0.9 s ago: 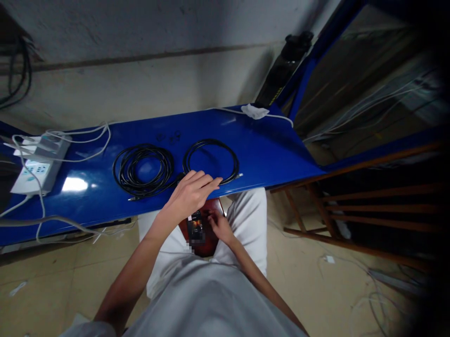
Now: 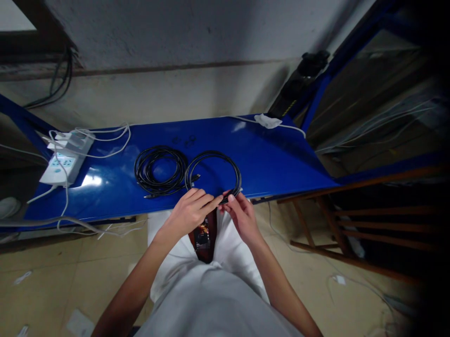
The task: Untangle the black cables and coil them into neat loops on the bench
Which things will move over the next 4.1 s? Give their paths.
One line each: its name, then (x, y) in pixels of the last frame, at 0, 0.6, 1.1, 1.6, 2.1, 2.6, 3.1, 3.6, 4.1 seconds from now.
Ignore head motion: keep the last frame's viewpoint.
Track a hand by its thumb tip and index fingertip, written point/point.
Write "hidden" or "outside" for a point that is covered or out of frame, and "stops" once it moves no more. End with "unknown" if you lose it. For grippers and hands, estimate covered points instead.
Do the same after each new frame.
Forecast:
small coil of black cable: (213, 177) (224, 175) (229, 181) (229, 185) (240, 192) (216, 186) (211, 193) (206, 191) (207, 188)
left hand: (213, 205)/(222, 198) (229, 156)/(237, 143) (227, 160)/(225, 155) (211, 143)/(208, 150) (185, 136)/(183, 138) (181, 122)/(177, 130) (182, 121)/(181, 130) (177, 135)/(187, 135) (183, 139)/(186, 130)
right hand: (229, 196)/(223, 194) (240, 182)/(239, 184) (251, 187)/(249, 189) (250, 191)/(248, 192) (261, 200)/(258, 200) (236, 192)/(234, 192) (229, 199)/(228, 200) (225, 197)/(223, 197) (224, 195)/(224, 198)

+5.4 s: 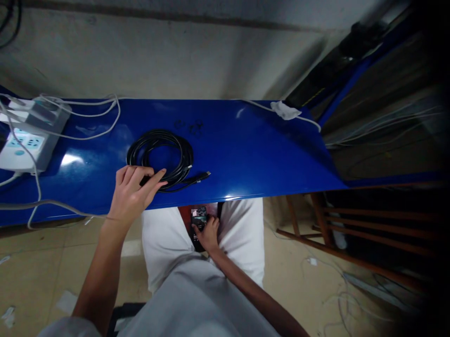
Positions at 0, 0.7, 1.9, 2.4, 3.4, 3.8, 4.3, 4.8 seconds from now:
large coil of black cables: (160, 159) (160, 160) (181, 169) (214, 164) (248, 151) stops
left hand: (162, 183)/(169, 171) (164, 185)/(165, 171) (165, 180)/(151, 157) (202, 167)/(192, 151) (159, 99)/(165, 106) (152, 99)/(159, 103) stops

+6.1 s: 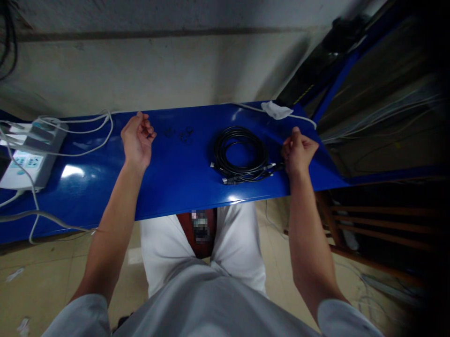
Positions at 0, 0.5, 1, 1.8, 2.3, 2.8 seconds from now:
small coil of black cable: hidden hidden hidden (254, 150) (271, 144) (184, 160)
left hand: (139, 111)/(145, 117) (138, 114)/(144, 116) (125, 107)/(142, 117) (129, 105)/(142, 118) (135, 115)/(145, 119) (142, 182)/(168, 173)
right hand: (299, 125)/(286, 143) (284, 145)/(282, 140) (244, 175)/(243, 168) (250, 169)/(252, 165) (258, 173)/(262, 169) (187, 192)/(185, 190)

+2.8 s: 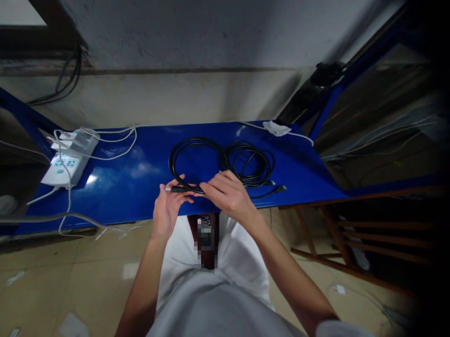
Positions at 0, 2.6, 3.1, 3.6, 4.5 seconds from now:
small coil of black cable: (199, 166) (187, 176) (187, 176) (187, 176) (184, 181)
right hand: (201, 191)/(199, 191) (200, 154)/(201, 155) (202, 153)/(202, 154) (207, 155)/(204, 156) (207, 184)/(202, 185)

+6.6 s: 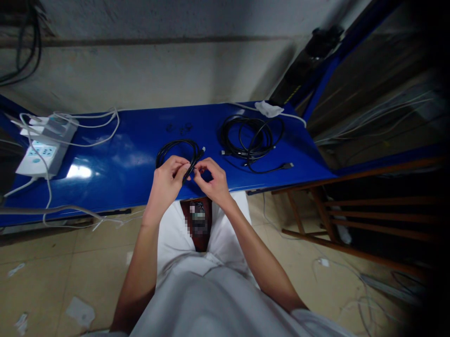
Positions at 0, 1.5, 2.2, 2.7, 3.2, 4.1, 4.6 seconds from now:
small coil of black cable: (177, 162) (167, 167) stops
left hand: (190, 165)/(190, 166) (185, 171)/(186, 171) (182, 173)/(182, 172) (181, 172)/(181, 173) stops
right hand: (196, 170)/(195, 171) (186, 175)/(189, 175) (187, 174)/(188, 175) (189, 172)/(188, 173) (189, 174)/(188, 175) (187, 176)/(184, 178) (185, 176)/(184, 177)

